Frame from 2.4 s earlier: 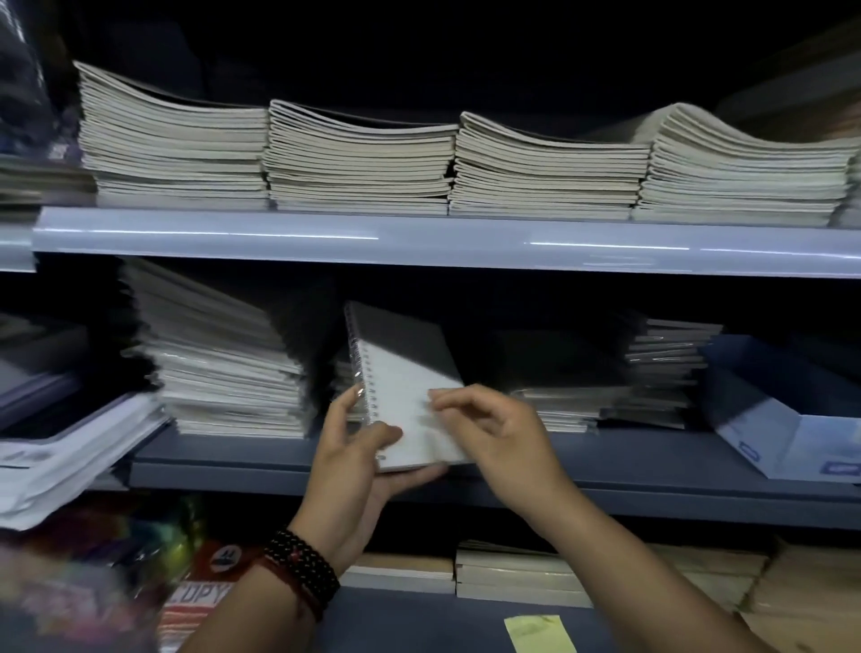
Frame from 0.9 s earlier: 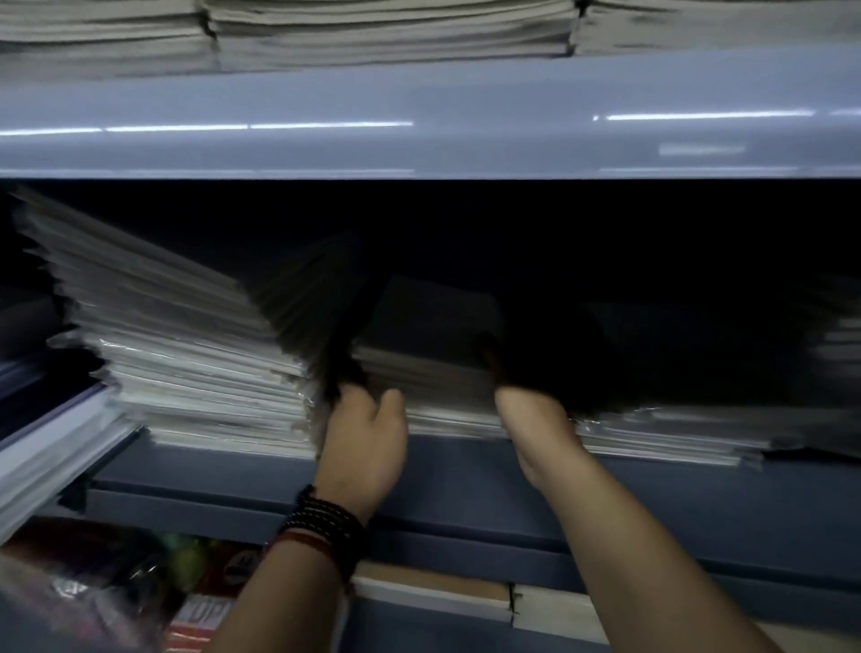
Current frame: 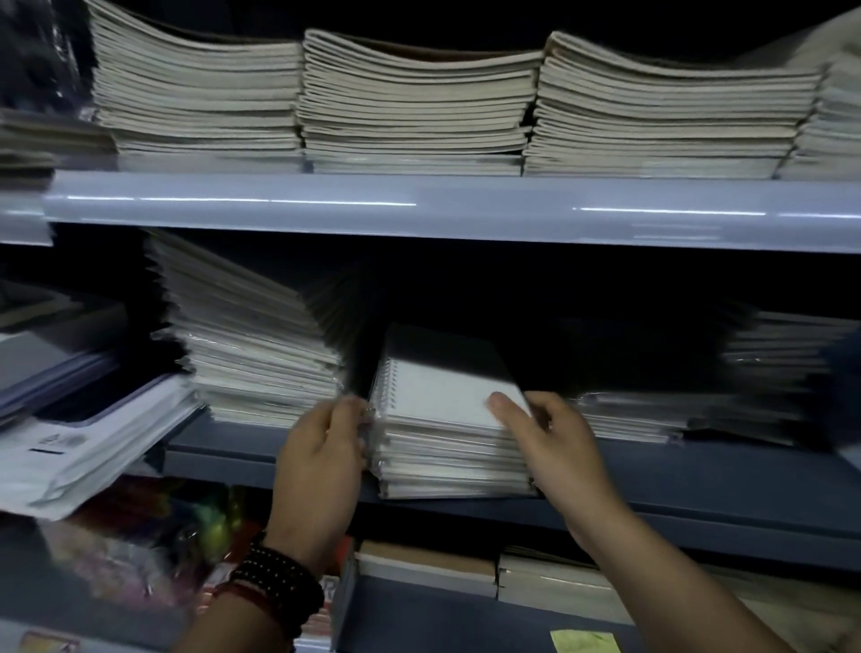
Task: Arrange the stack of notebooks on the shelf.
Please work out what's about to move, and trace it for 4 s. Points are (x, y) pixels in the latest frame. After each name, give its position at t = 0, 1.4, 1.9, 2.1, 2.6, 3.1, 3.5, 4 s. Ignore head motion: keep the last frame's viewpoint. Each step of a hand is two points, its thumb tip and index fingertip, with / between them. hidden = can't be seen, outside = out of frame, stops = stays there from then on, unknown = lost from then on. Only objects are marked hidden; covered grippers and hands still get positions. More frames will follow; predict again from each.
white spiral notebook in clear wrap: (444, 380) (520, 386) (512, 385) (477, 397) hidden hidden hidden hidden
white spiral notebook in clear wrap: hidden (409, 385) (382, 358) (344, 322) (464, 379) (477, 391) (473, 384) (483, 386)
left hand: (354, 395)/(382, 409) (388, 367)/(371, 379) (323, 323)/(330, 340) (274, 304)/(278, 308) (397, 415)/(402, 397) (413, 423)/(414, 405) (387, 373)/(404, 377) (414, 383)/(388, 406)
right hand: (495, 392)/(501, 394) (571, 381)/(558, 381) (547, 379)/(549, 390) (512, 380)/(520, 400) (507, 366)/(501, 364) (530, 377)/(521, 360) (520, 375)/(528, 371) (510, 379)/(540, 366)

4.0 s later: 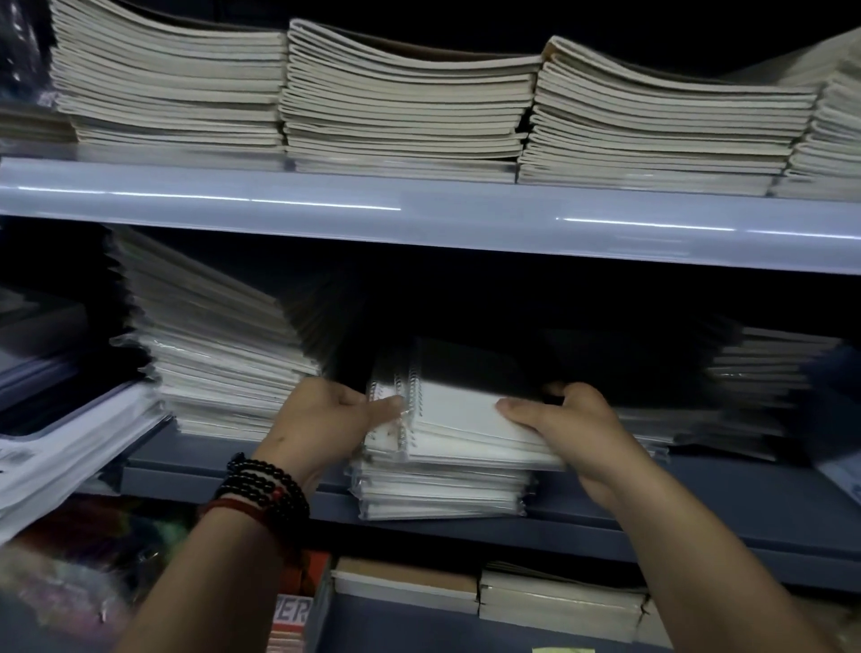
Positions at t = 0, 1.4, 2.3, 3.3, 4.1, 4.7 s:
white spiral notebook in clear wrap: (386, 424) (457, 384) (465, 408) (486, 404) (469, 448) hidden
white spiral notebook in clear wrap: hidden hidden hidden (401, 413) (329, 350) (456, 409)
left hand: (399, 396)/(370, 420) (403, 407)/(398, 393) (384, 416)/(383, 440) (389, 384)/(360, 360) (243, 347)/(213, 346) (395, 460)/(372, 413)
right hand: (498, 393)/(529, 380) (507, 376)/(520, 369) (498, 404)/(532, 444) (499, 414)/(517, 450) (452, 367)/(448, 373) (521, 416)/(506, 396)

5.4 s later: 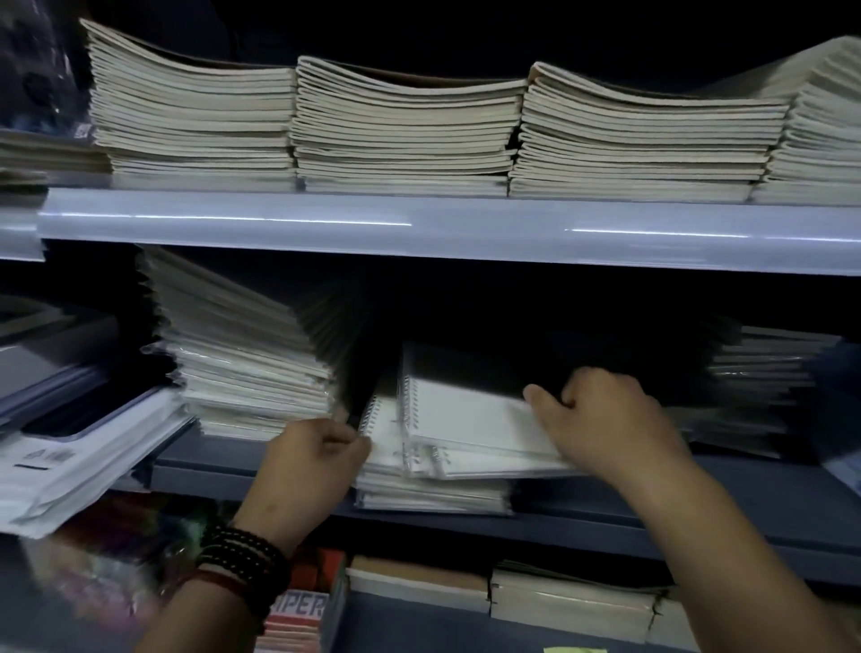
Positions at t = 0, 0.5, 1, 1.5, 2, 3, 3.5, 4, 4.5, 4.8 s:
white spiral notebook in clear wrap: (383, 431) (383, 411) (346, 355) (434, 388) (455, 402) (469, 393) (459, 412) (456, 411) (466, 425) (476, 439)
white spiral notebook in clear wrap: hidden hidden hidden hidden hidden (396, 444) (343, 374) (302, 351) (406, 370) (437, 370)
stack of wrapped white spiral notebooks: (437, 482) (437, 482) (437, 482) (437, 482) (437, 482) (450, 451) (443, 466) stops
left hand: (366, 434)/(366, 444) (372, 374)/(360, 384) (270, 358)/(278, 346) (360, 407)/(359, 371) (360, 444)/(368, 455) (400, 402)/(417, 404) (324, 331)/(316, 341) (243, 333)/(253, 343) (349, 377)/(355, 376) (434, 344)/(418, 338)
right hand: (529, 383)/(562, 415) (484, 409)/(513, 438) (477, 373)/(504, 381) (483, 363)/(495, 360) (491, 388)/(532, 426) (495, 399)/(511, 433) (493, 418)/(503, 422) (491, 413)/(509, 418) (453, 377)/(454, 370) (432, 353)/(431, 337)

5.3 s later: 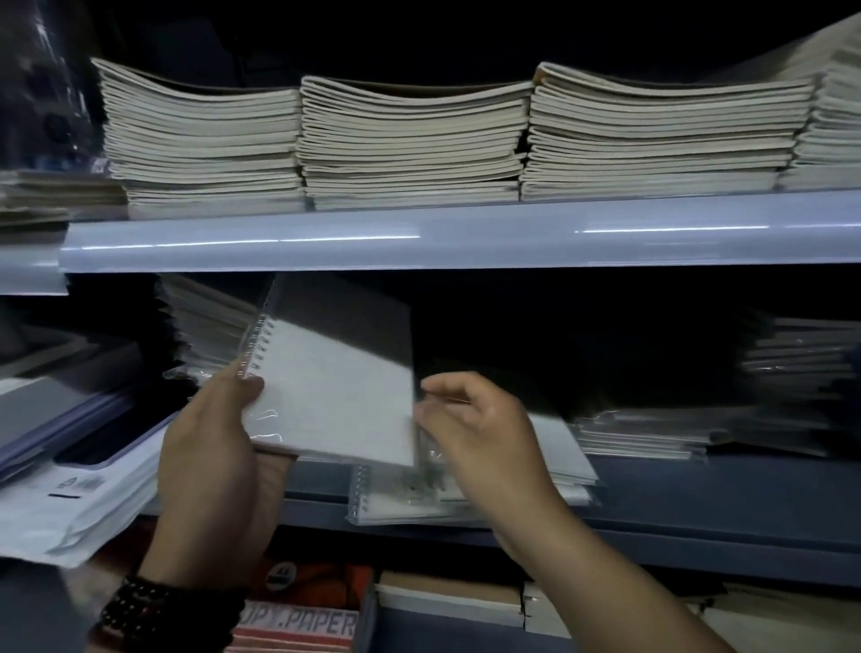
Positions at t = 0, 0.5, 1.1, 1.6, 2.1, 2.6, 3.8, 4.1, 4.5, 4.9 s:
white spiral notebook in clear wrap: (336, 373) (462, 382) (490, 404) (478, 393) (474, 390) (468, 383) (487, 403) (476, 406) hidden hidden
white spiral notebook in clear wrap: (390, 495) (390, 495) (390, 495) (441, 502) (433, 492) (436, 468) (339, 391) (362, 386) (436, 438) (439, 409)
stack of wrapped white spiral notebooks: (455, 491) (455, 491) (479, 472) (468, 462) (458, 453) (455, 434) (485, 460) (470, 493) stops
left hand: (259, 380)/(277, 353) (355, 398)/(381, 399) (391, 456)/(359, 477) (385, 449)/(419, 458) (424, 509)/(418, 445) (420, 461)/(408, 419) (319, 374)/(324, 405) (323, 394)/(336, 385) (370, 435)/(385, 435) (374, 420)/(367, 400)
right hand: (418, 399)/(419, 383) (521, 380)/(538, 388) (518, 403)/(551, 402) (494, 397)/(524, 395) (501, 396)/(538, 379) (489, 392)/(519, 389) (511, 427)/(540, 392) (490, 383)/(497, 379) (485, 428)/(479, 391) (499, 401)/(497, 374)

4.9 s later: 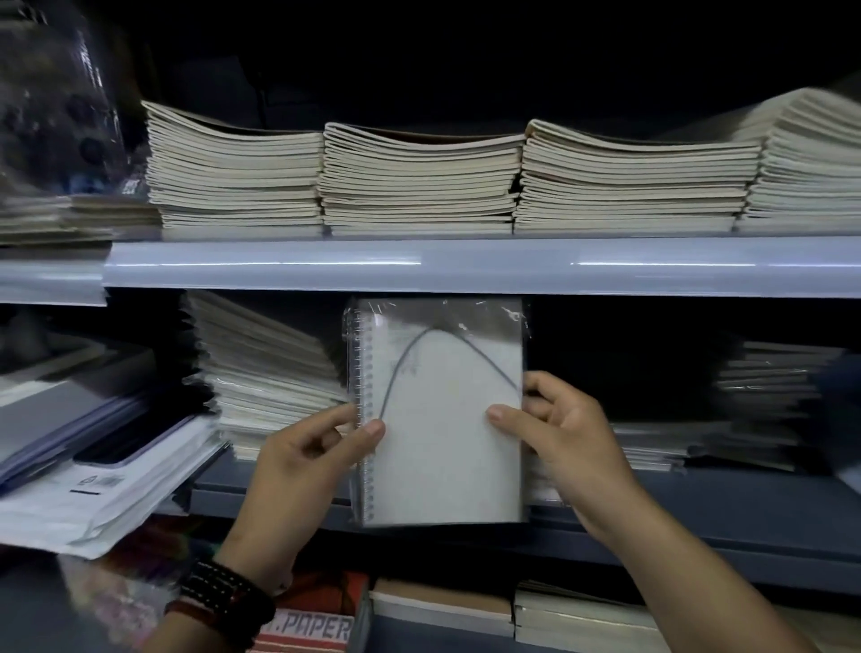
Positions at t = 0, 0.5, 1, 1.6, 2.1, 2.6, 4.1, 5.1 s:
white spiral notebook in clear wrap: (439, 413) (421, 446) (439, 409) (474, 404) (473, 401) (489, 401) hidden hidden
white spiral notebook in clear wrap: hidden hidden hidden hidden (397, 446) (381, 409) (454, 400) (492, 403)
stack of wrapped white spiral notebooks: (464, 482) (464, 482) (464, 482) (464, 482) (475, 458) (476, 446) (482, 484) (486, 462)
left hand: (379, 424)/(373, 407) (345, 432)/(353, 399) (375, 435)/(368, 400) (384, 462)/(401, 455) (410, 471)/(406, 467) (352, 410)/(358, 394) (372, 418)/(393, 411) (403, 430)/(399, 444)
right hand: (492, 410)/(490, 386) (482, 426)/(477, 407) (500, 419)/(498, 396) (529, 405)/(539, 424) (517, 405)/(542, 429) (503, 406)/(533, 410) (522, 421)/(528, 407) (540, 420)/(560, 433)

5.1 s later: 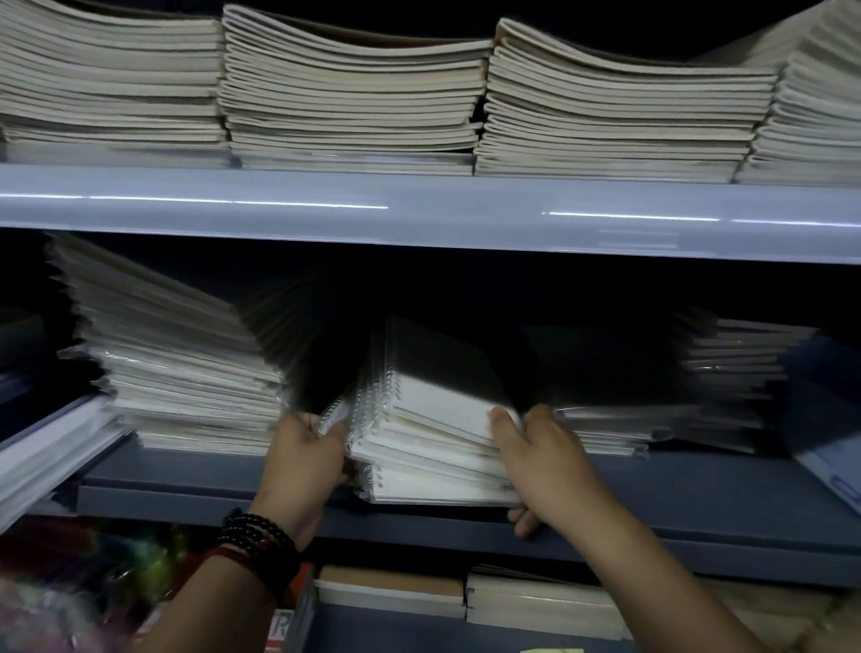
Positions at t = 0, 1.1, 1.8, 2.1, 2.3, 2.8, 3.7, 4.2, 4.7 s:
white spiral notebook in clear wrap: (339, 417) (363, 426) (369, 369) (344, 430) (350, 428) (448, 391) (456, 377) (444, 391) (416, 394)
white spiral notebook in clear wrap: hidden hidden (310, 469) (310, 469) (310, 469) (310, 469) (326, 390) (301, 368) (244, 355)
stack of wrapped white spiral notebooks: (437, 451) hidden (390, 529) (390, 529) (390, 529) (390, 529) (428, 442) (424, 463) (418, 471)
left hand: (346, 414)/(340, 429) (297, 440)/(318, 420) (258, 413)/(274, 408) (213, 394)/(257, 375) (258, 413)/(248, 350) (281, 462)/(291, 457) (327, 399)/(322, 403) (291, 370)/(285, 358) (166, 376)/(170, 366)
right hand: (500, 404)/(521, 416) (430, 426)/(426, 390) (453, 396)/(457, 391) (449, 401)/(448, 379) (448, 401)/(427, 387) (500, 399)/(506, 398) (497, 394)/(503, 403) (487, 402)/(503, 395) (445, 379)/(440, 394)

